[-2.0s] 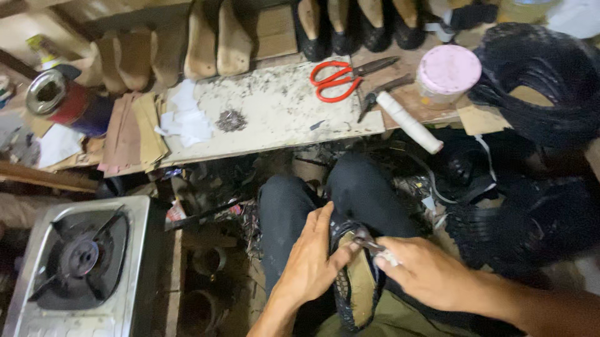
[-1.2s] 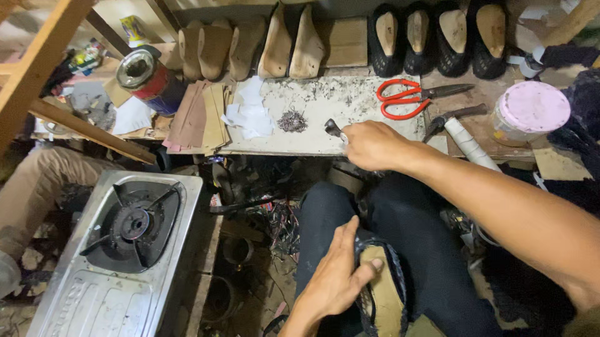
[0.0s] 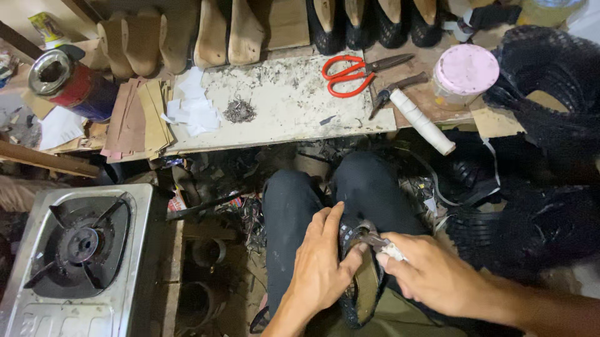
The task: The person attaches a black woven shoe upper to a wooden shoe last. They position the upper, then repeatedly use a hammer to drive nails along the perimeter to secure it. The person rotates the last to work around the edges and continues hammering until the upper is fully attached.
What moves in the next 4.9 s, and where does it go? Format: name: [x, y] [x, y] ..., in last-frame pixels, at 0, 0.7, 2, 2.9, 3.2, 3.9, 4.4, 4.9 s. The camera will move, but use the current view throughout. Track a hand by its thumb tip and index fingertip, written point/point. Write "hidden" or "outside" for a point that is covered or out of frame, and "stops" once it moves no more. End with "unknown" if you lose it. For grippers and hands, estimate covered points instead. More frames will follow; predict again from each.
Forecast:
black woven shoe on wooden last: [361, 276] [368, 282] [357, 264] [322, 201] [318, 194] outside [105, 189] [328, 197]
white-handled lasting pincers: [389, 250] [400, 265] [401, 253] [346, 247] [361, 248] [367, 236] [364, 234] [345, 241]
left hand: [361, 250]/[339, 203] [366, 259]/[363, 217] [354, 242]/[348, 191] [301, 243]/[292, 206] [300, 239]/[286, 203] outside [112, 251]/[77, 223] [306, 239]/[301, 204]
right hand: [382, 258]/[387, 262] [401, 277]/[400, 269] [395, 262]/[395, 257] [347, 251]/[337, 251] [362, 249]/[354, 247] [350, 236]/[346, 231] [360, 233]/[354, 233] [346, 246]/[341, 245]

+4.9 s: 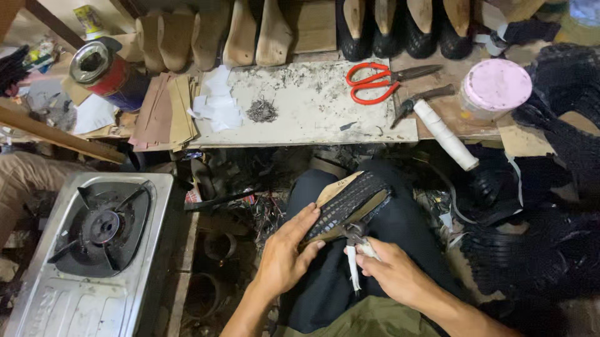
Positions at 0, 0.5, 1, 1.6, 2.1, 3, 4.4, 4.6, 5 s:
black woven shoe on wooden last: [345, 206] [348, 204] [347, 204] [354, 204] [357, 201] [362, 206] [346, 205] [348, 203] [352, 198]
white-handled lasting pincers: [357, 251] [352, 248] [351, 246] [362, 243] [367, 233] [395, 230] [382, 246] [360, 239] [360, 261]
left hand: [319, 246]/[317, 211] [323, 252]/[320, 217] [322, 245]/[317, 211] [332, 239]/[343, 211] [346, 225]/[349, 199] [356, 226]/[359, 197] [322, 240]/[318, 200] [323, 237]/[319, 198] [350, 215]/[348, 177]
right hand: [358, 257]/[353, 255] [361, 264]/[349, 231] [355, 255]/[350, 231] [371, 258]/[363, 230] [383, 244]/[375, 217] [398, 238]/[393, 216] [363, 240]/[372, 235] [356, 243]/[364, 237] [360, 269]/[369, 270]

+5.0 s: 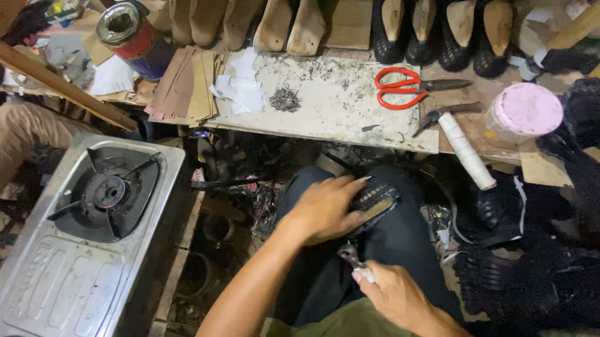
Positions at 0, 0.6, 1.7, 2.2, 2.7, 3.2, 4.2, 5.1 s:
black woven shoe on wooden last: [364, 204] [355, 201] [370, 206] [372, 204] [377, 207] [371, 201] [358, 201] [362, 202]
white-handled lasting pincers: [360, 268] [373, 262] [367, 247] [379, 243] [389, 241] [414, 246] [385, 216] [357, 251]
left hand: [359, 221]/[362, 183] [327, 236]/[331, 208] [339, 239]/[347, 208] [350, 228]/[358, 201] [351, 229]/[358, 200] [355, 217]/[360, 187] [317, 217]/[318, 195] [317, 227]/[320, 219]
right hand: [359, 276]/[367, 277] [370, 270]/[366, 269] [374, 260]/[374, 228] [380, 253]/[370, 242] [394, 255]/[390, 225] [389, 239]/[395, 229] [381, 228]/[382, 232] [359, 260]/[354, 242]

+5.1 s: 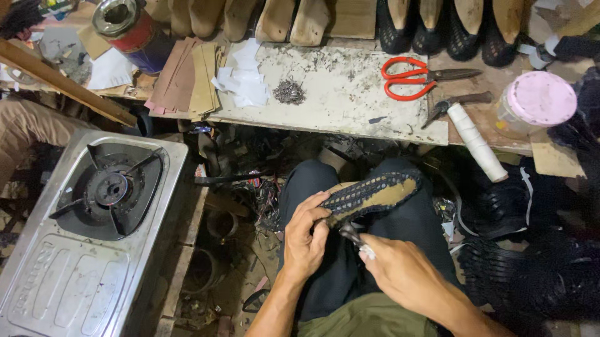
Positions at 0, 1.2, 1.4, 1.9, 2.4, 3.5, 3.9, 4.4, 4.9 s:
black woven shoe on wooden last: [367, 197] [359, 269] [367, 275] [385, 290] [367, 282] [383, 294] [371, 294] [363, 286] [368, 276]
white-handled lasting pincers: [363, 246] [402, 253] [402, 277] [425, 281] hidden [416, 279] [407, 281] [381, 259] [387, 263]
left hand: [321, 222]/[325, 214] [339, 224]/[345, 213] [353, 210]/[360, 210] [381, 229]/[388, 235] [364, 221]/[372, 229] [387, 241]/[392, 243] [372, 244]/[377, 247] [356, 225]/[366, 231] [362, 241]/[366, 209]
right hand: [365, 255]/[359, 236] [394, 262]/[397, 274] [393, 278]/[393, 290] [421, 283]/[419, 291] outside [411, 290]/[419, 296] [407, 291]/[407, 290] [381, 267]/[387, 262] [384, 269]/[385, 277]

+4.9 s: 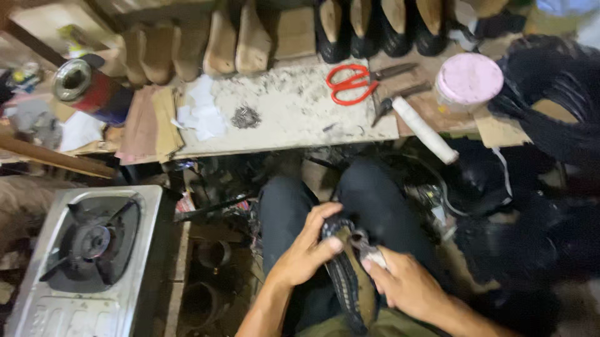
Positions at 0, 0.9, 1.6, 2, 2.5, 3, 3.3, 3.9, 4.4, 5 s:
black woven shoe on wooden last: [350, 273] [357, 273] [360, 280] [355, 281] [353, 278] [350, 269] [326, 245] [318, 223] [314, 219] [315, 219]
white-handled lasting pincers: [372, 256] [380, 246] [376, 254] [373, 267] [372, 251] [389, 281] [355, 254] [353, 244] [328, 245] [327, 262]
left hand: [338, 241]/[338, 209] [355, 238]/[351, 208] [351, 240]/[355, 219] [338, 244]/[344, 222] [331, 228]/[343, 216] [319, 211]/[335, 216] [286, 222]/[303, 215] [309, 243]/[308, 225] [298, 233]/[295, 211] [300, 242]/[300, 222]
right hand: [370, 263]/[374, 271] [389, 262]/[373, 226] [386, 272]/[379, 233] [378, 279]/[371, 244] [374, 263]/[372, 249] [369, 269]/[375, 261] [355, 262]/[358, 268] [360, 252]/[347, 258] [340, 258]/[323, 222] [331, 270]/[322, 237]

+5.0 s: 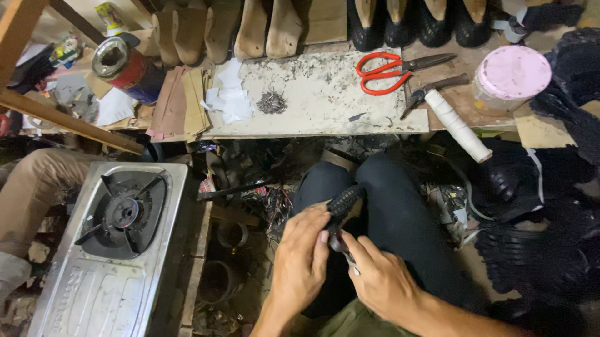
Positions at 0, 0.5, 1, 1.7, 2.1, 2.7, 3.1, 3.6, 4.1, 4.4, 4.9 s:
black woven shoe on wooden last: [339, 213] [339, 214] [352, 211] [367, 207] [359, 205] [358, 204] [359, 203] [358, 199] [358, 197] [360, 192] [363, 194]
white-handled lasting pincers: [349, 258] [349, 262] [413, 301] stops
hammer with white wrapped handle: [449, 117] [449, 117] [449, 117] [449, 112] [431, 152] [365, 237] [341, 239] [352, 272] [343, 255] [388, 268] [355, 219]
left hand: [322, 235]/[324, 215] [328, 242]/[328, 221] [297, 215]/[307, 202] [336, 237]/[328, 204] [331, 238]/[320, 204] [334, 236]/[312, 198] [333, 235]/[310, 197] [334, 229]/[311, 193] [335, 228]/[312, 188] [337, 217]/[314, 183] [337, 219]/[314, 188]
right hand: [350, 266]/[344, 232] [352, 273]/[347, 242] [411, 304]/[401, 276] [444, 132]/[447, 107] [437, 172]/[441, 144] [377, 258]/[372, 229] [359, 259]/[352, 227] [363, 268]/[358, 239] [356, 255]/[354, 219] [376, 253]/[375, 233] [371, 248]/[367, 218]

